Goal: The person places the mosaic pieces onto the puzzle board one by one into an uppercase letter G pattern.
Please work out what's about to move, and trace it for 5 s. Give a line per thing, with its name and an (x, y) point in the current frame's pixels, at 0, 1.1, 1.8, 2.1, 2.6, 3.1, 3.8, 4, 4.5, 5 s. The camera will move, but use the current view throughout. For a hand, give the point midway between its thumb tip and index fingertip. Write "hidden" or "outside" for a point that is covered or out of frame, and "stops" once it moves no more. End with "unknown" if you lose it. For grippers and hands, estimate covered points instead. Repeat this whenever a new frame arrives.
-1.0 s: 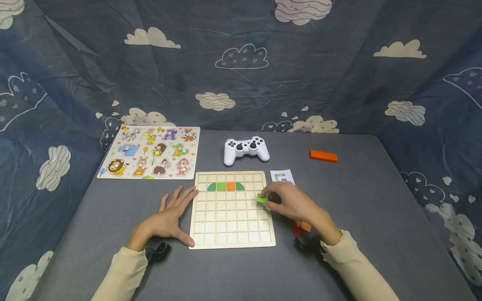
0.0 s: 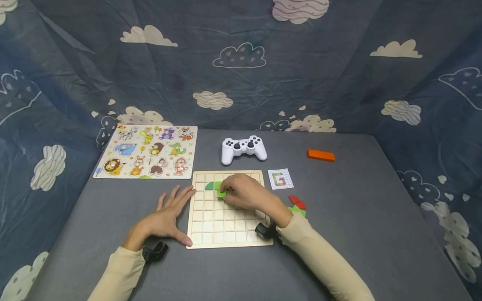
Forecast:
light green square tile: (221, 195) (209, 196) stops
right hand: (230, 193) (218, 197) (217, 196) (220, 192) (247, 195) (277, 201) (286, 208) stops

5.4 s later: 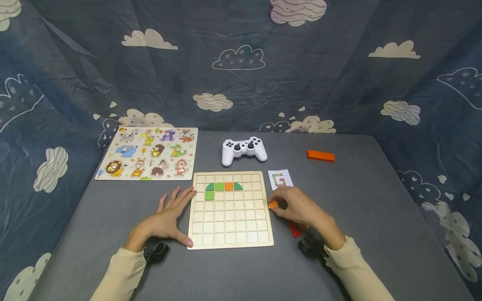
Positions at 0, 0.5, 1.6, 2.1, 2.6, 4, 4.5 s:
orange square tile: (273, 205) (261, 204) (222, 205) (212, 204) stops
right hand: (277, 206) (265, 204) (227, 205) (217, 204) (214, 205) (229, 206) (257, 208)

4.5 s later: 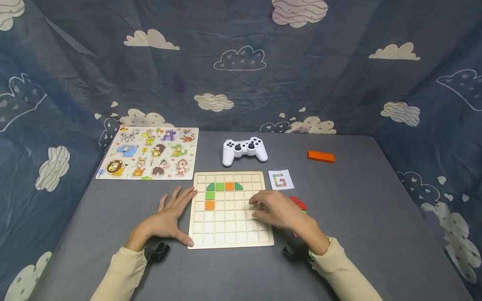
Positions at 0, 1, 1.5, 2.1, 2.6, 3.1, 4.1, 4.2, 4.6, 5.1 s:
light green square tile: (297, 211) (296, 211) (296, 211) (293, 210) (284, 206) (270, 205) (229, 210) (225, 210) (214, 214) (210, 216)
right hand: (258, 208) (300, 208) (300, 211) (296, 209) (288, 207) (274, 207) (233, 210) (230, 210) (220, 213) (216, 215)

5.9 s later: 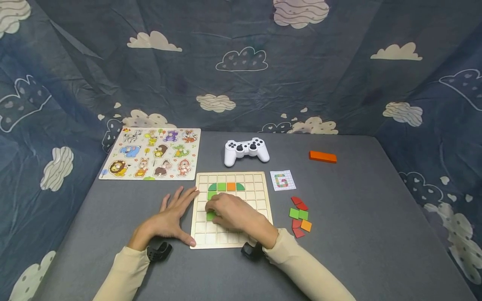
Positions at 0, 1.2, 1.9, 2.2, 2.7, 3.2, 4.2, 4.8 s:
red quarter-circle tile: (302, 207) hidden (301, 205) (301, 206) (302, 207) (303, 207) (293, 203) (278, 203)
right hand: (217, 215) (277, 203) (306, 206) (308, 206) (309, 207) (310, 207) (296, 201) (282, 201)

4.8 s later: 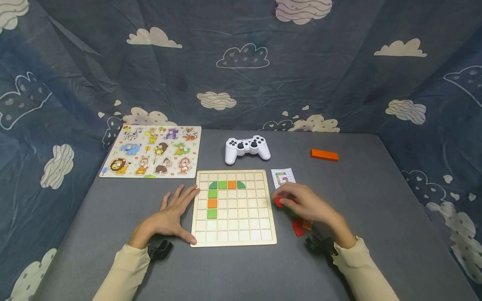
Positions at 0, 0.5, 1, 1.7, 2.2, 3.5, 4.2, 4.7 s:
red quarter-circle tile: (279, 201) (258, 208) (237, 213) (216, 219) (212, 224) stops
right hand: (283, 200) (262, 204) (242, 209) (224, 216) (220, 220) (220, 223) (233, 223) (258, 217)

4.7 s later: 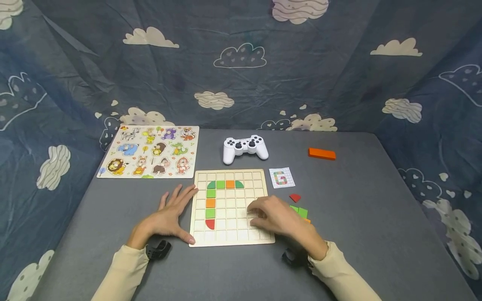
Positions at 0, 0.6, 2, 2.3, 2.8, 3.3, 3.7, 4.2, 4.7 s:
light green square tile: (294, 209) hidden (292, 208) (288, 207) (271, 206) (255, 208) (240, 212) (225, 219) (220, 223)
right hand: (256, 216) (283, 207) (294, 208) (289, 207) (274, 206) (257, 209) (243, 213) (230, 220) (224, 223)

